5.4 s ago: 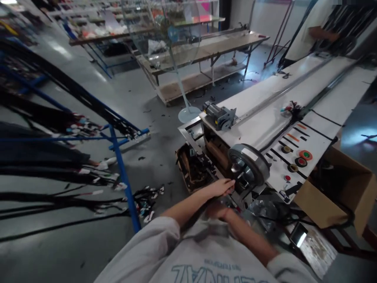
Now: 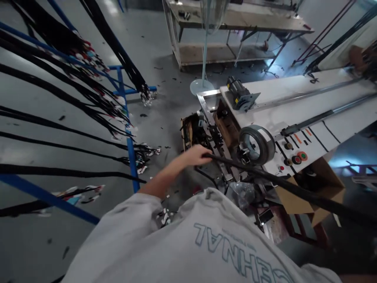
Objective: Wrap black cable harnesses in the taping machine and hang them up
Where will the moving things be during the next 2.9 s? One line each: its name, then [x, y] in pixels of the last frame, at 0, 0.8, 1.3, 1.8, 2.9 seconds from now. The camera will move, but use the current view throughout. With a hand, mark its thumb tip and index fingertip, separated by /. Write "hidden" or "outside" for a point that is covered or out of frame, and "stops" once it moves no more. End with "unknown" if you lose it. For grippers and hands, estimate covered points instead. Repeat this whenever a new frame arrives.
black cable harness with connectors: [221, 160] [194, 177] [230, 153] [244, 153] [247, 148]
left hand: [210, 163]/[209, 165] [197, 177]/[193, 186] [236, 150]/[230, 157] [249, 153]/[244, 157] [246, 150]/[248, 150]

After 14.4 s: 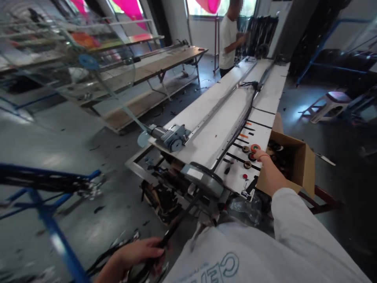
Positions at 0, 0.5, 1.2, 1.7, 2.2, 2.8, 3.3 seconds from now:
black cable harness with connectors: [221, 157] [194, 194] [211, 159] [208, 155] [213, 154] [215, 153] [219, 154]
left hand: [164, 248]/[170, 251] [161, 245]/[164, 243] [184, 184]/[186, 183] [183, 189]/[187, 193] [193, 201]/[193, 197] [194, 204]/[194, 201] [193, 204]/[196, 210]

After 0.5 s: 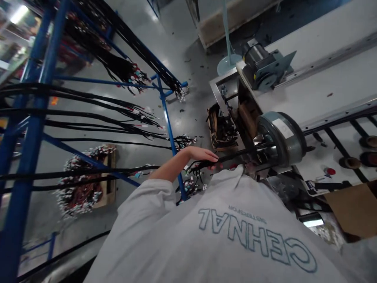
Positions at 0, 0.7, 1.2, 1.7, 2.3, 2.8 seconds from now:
black cable harness with connectors: [259, 148] [307, 125] [307, 118] [318, 122] [320, 122] [318, 126]
left hand: [218, 162]/[219, 162] [254, 133]/[254, 132] [250, 136]/[250, 141] [250, 151]/[249, 148] [250, 154]/[249, 151] [249, 154]/[247, 159]

